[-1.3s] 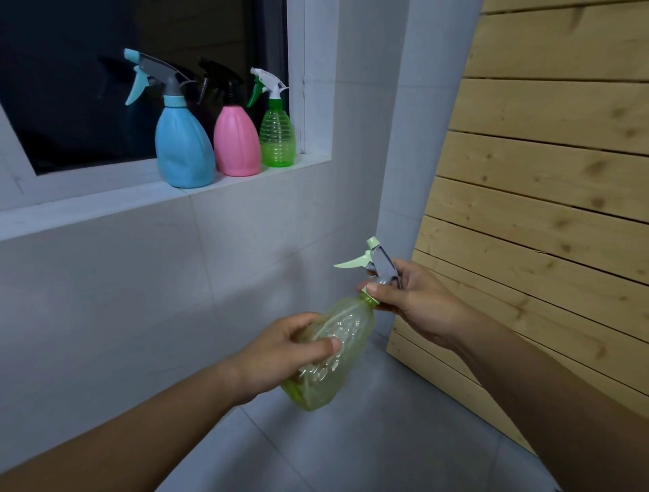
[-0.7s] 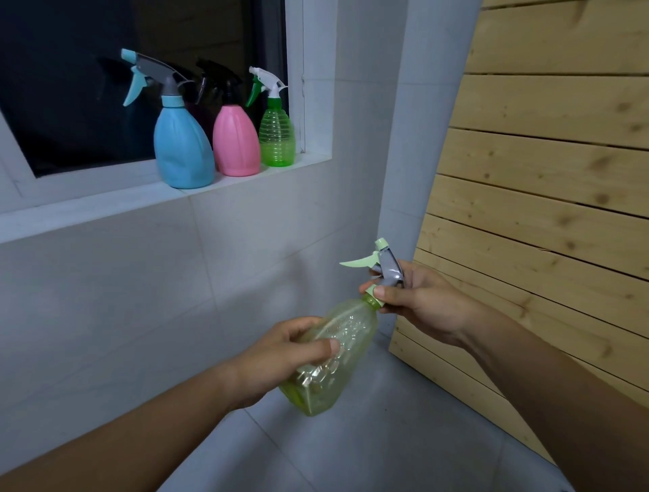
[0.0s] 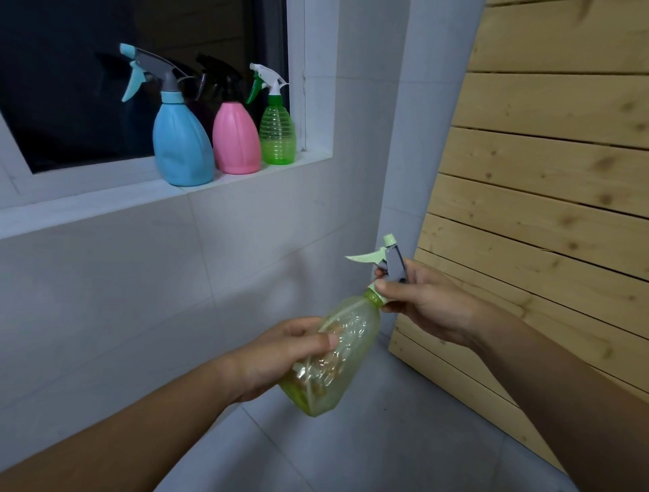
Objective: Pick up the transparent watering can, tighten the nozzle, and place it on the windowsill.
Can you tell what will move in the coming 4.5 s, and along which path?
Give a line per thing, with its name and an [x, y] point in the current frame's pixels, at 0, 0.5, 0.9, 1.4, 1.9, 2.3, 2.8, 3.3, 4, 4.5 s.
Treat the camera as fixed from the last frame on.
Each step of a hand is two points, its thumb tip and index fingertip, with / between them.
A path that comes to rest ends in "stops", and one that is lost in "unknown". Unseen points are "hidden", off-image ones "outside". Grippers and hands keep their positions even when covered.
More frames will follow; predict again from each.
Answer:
transparent yellow-green spray bottle: [344, 342] [339, 349] [339, 346] [339, 346] [336, 344] [336, 322] [335, 308] [231, 205] [84, 127] [91, 127]
left hand: [341, 343]/[349, 341] [337, 350]/[344, 345] [338, 350]/[342, 337] [341, 351]/[342, 336] [340, 350]/[336, 334] [337, 331]/[338, 315] [343, 324]/[334, 301] [222, 232]/[227, 203] [100, 158]/[68, 122] [104, 157]/[77, 123]
right hand: [372, 290]/[376, 276] [370, 300]/[368, 281] [363, 292]/[363, 277] [363, 281]/[362, 278] [362, 295]/[362, 275] [366, 266]/[352, 259] [363, 253]/[349, 255] [251, 250]/[252, 201] [105, 145]/[105, 124] [110, 145]/[114, 116]

